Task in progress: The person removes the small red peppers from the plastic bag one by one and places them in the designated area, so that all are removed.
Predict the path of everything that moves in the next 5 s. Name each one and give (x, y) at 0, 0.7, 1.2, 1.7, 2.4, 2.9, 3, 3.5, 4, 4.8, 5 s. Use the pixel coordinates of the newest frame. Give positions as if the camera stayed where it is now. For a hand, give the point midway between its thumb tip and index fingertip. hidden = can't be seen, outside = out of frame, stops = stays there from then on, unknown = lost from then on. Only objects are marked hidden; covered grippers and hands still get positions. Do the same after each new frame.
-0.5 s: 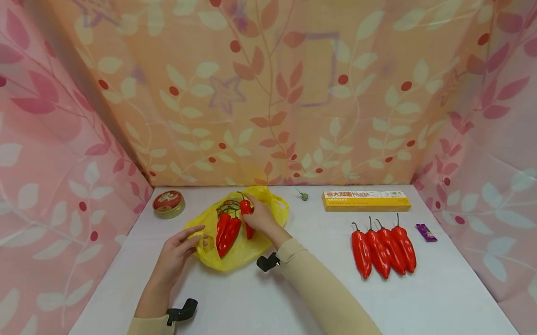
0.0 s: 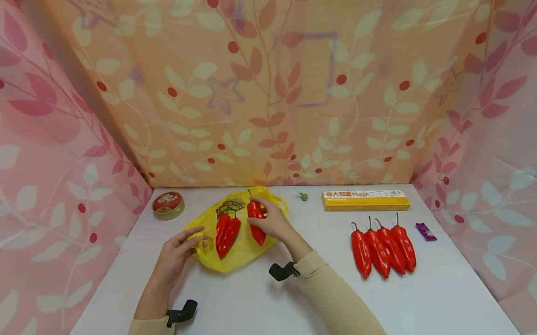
small red pepper: (257, 222) (287, 233) (313, 234) (331, 249) (346, 256) stops
right hand: (246, 210) (278, 217) (306, 221) (327, 235) (340, 242) (336, 237) (332, 233) (301, 221) (279, 217) (239, 211) (232, 215)

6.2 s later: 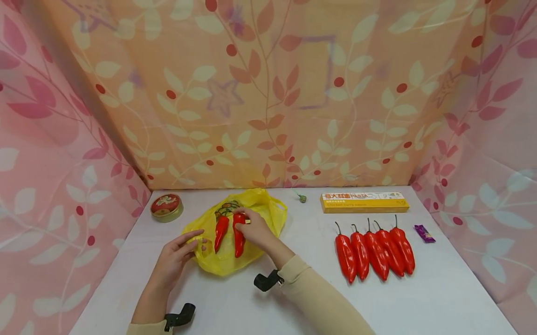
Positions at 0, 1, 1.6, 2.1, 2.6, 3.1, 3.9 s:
small red pepper: (239, 234) (284, 240) (322, 250) (330, 254) stops
right hand: (232, 220) (276, 225) (316, 236) (324, 240) (322, 240) (304, 228) (253, 207)

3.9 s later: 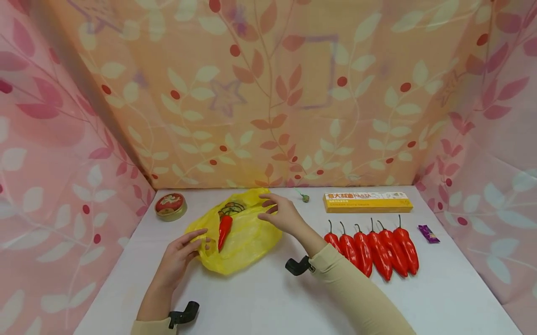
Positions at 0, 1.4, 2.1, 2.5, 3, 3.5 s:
small red pepper: (224, 231) (223, 230) (225, 233) (235, 226) (257, 225) (294, 237)
right hand: (256, 207) (217, 225) (224, 223) (232, 210) (249, 211) (286, 221)

